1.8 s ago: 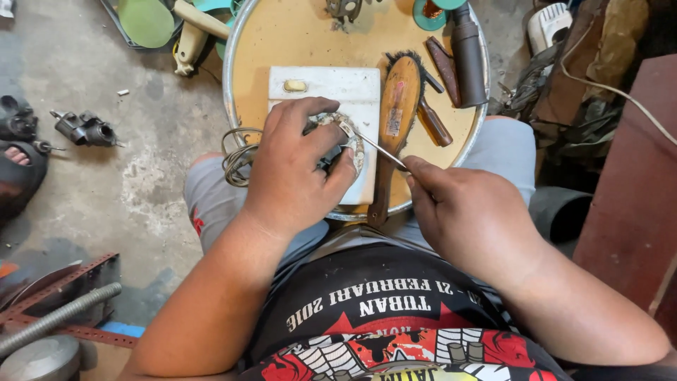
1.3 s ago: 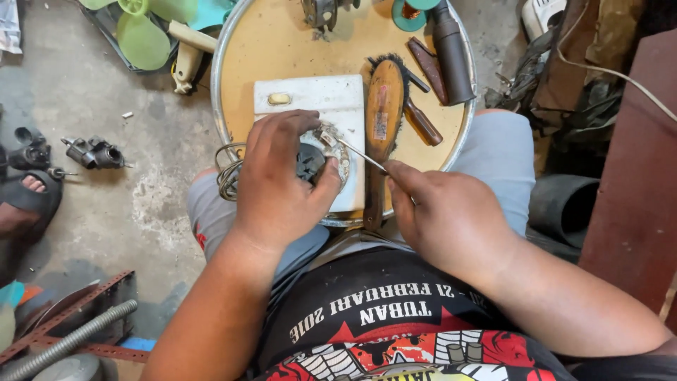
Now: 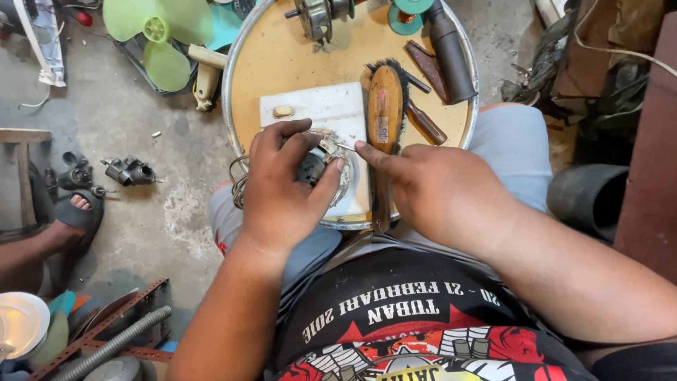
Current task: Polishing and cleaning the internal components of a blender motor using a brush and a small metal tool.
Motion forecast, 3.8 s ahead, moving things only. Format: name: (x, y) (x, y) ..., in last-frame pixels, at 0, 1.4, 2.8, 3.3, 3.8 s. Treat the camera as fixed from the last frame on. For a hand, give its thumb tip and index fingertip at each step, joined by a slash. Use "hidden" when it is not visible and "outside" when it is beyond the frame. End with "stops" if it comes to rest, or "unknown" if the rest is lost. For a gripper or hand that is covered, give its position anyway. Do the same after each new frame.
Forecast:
small red-handled screwdriver: (353, 149) (354, 147) (356, 161) (357, 157) (361, 161)
left hand: (337, 161)/(321, 140) (336, 161)/(319, 141) (328, 164)/(302, 126) (328, 165)/(303, 128) (330, 169)/(305, 131)
right hand: (399, 184)/(359, 146) (408, 168)/(357, 142) (398, 189)/(362, 159) (401, 186)/(364, 156) (401, 168)/(364, 154)

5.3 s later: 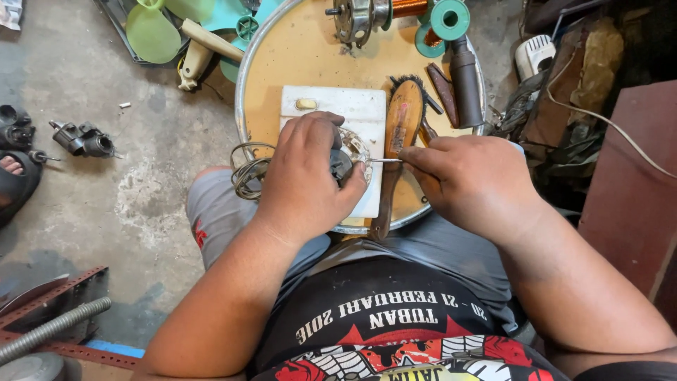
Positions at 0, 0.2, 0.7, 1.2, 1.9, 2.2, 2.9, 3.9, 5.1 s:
small red-handled screwdriver: (396, 160) (395, 162) (397, 166) (396, 162) (398, 159) (399, 157) (393, 170) (379, 170) (388, 174)
left hand: (356, 166)/(338, 128) (357, 165)/(339, 128) (357, 167)/(337, 133) (358, 166)/(338, 133) (357, 166)/(339, 127) (356, 165)/(339, 129) (338, 158)/(337, 140) (334, 165)/(338, 140) (338, 168)/(338, 138)
right hand: (413, 166)/(404, 152) (413, 169)/(402, 155) (411, 173)/(402, 159) (409, 167)/(404, 155) (407, 165)/(402, 158) (414, 163)/(407, 151) (399, 178)/(393, 166) (386, 177)/(385, 173) (393, 179)/(389, 174)

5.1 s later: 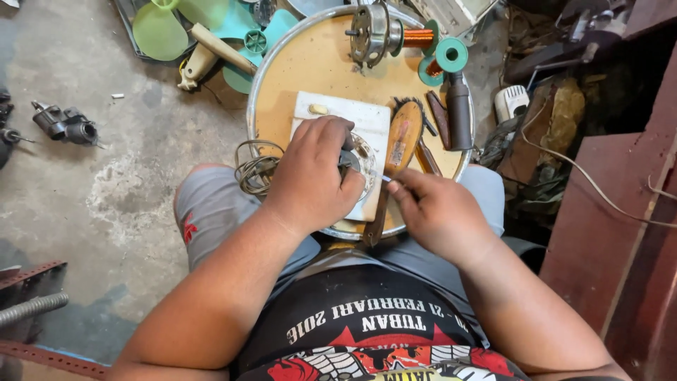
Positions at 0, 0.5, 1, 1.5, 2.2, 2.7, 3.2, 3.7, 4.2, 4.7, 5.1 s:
small red-handled screwdriver: (388, 180) (408, 164) (418, 152) (430, 170) (405, 179) stops
wooden brush with black bristles: (402, 146) (402, 146) (402, 146) (402, 146) (404, 150) (431, 132) (409, 153) (407, 132) (402, 192) (402, 189) (372, 230)
blender motor with cord: (350, 163) (352, 165) (353, 167) (361, 161) (365, 152) (362, 176) (362, 179) (359, 177) (351, 178) stops
left hand: (347, 167)/(349, 140) (351, 166)/(354, 146) (369, 169)/(367, 127) (377, 154)/(363, 140) (393, 140)/(365, 126) (368, 120)/(353, 107) (368, 122)/(353, 111) (362, 117)/(352, 108) (348, 113)/(348, 112) (343, 110)/(346, 114) (353, 119)/(351, 123)
right hand: (393, 185)/(389, 181) (409, 171)/(406, 164) (415, 162)/(410, 146) (407, 175)/(418, 143) (389, 172)/(417, 134) (432, 154)/(453, 122) (430, 178)/(428, 137) (427, 151)/(428, 109) (421, 215)/(421, 163) (428, 212)/(435, 158) (408, 247)/(406, 204)

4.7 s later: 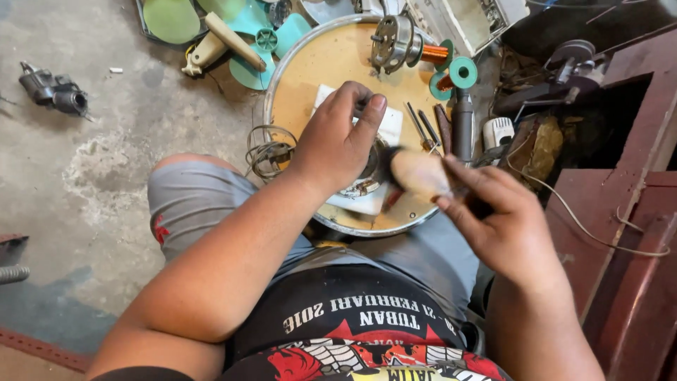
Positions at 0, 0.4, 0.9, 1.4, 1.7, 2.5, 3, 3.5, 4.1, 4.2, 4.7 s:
small red-handled screwdriver: (432, 151) (432, 151) (432, 151) (408, 181) (421, 177) (385, 153) (386, 156) (384, 155) (381, 155) (381, 158) (385, 163)
wooden brush with black bristles: (425, 178) (396, 211) (444, 148) (412, 139) stops
left hand: (378, 99)/(372, 107) (384, 110)/(376, 116) (386, 118)/(378, 112) (381, 124)/(378, 114) (370, 129)/(376, 113) (369, 121)/(364, 127) (360, 126)/(366, 124) stops
right hand: (439, 207)/(451, 157) (417, 237)/(421, 196) (451, 178)/(468, 139) (407, 179)/(420, 161) (412, 188)/(417, 175) (411, 195)/(389, 162) (406, 199)/(396, 166) (394, 199)/(392, 169) (390, 182)/(388, 164) (392, 192)/(390, 170) (391, 189)/(391, 169)

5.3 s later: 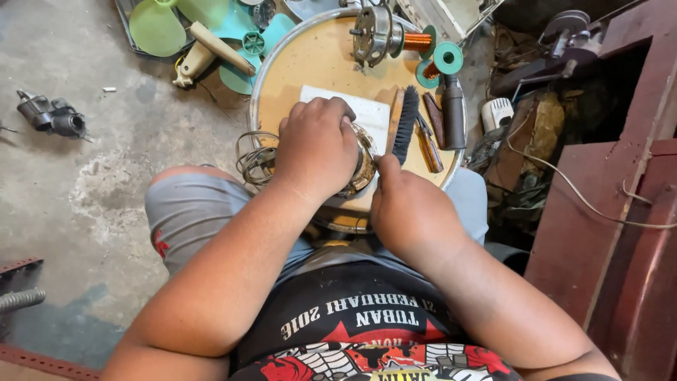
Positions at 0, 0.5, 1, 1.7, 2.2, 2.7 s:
small red-handled screwdriver: (372, 159) (378, 165) (382, 168) (377, 168) (378, 176) (399, 182)
left hand: (341, 122)/(347, 121) (342, 120)/(349, 121) (342, 120)/(349, 121) (343, 118)/(349, 119) (352, 121)/(349, 120) (363, 125)/(362, 125)
right hand: (384, 183)/(383, 170) (385, 169)/(376, 161) (389, 176)/(383, 168) (386, 175)/(380, 168) (386, 185)/(379, 176) (405, 187)/(392, 170)

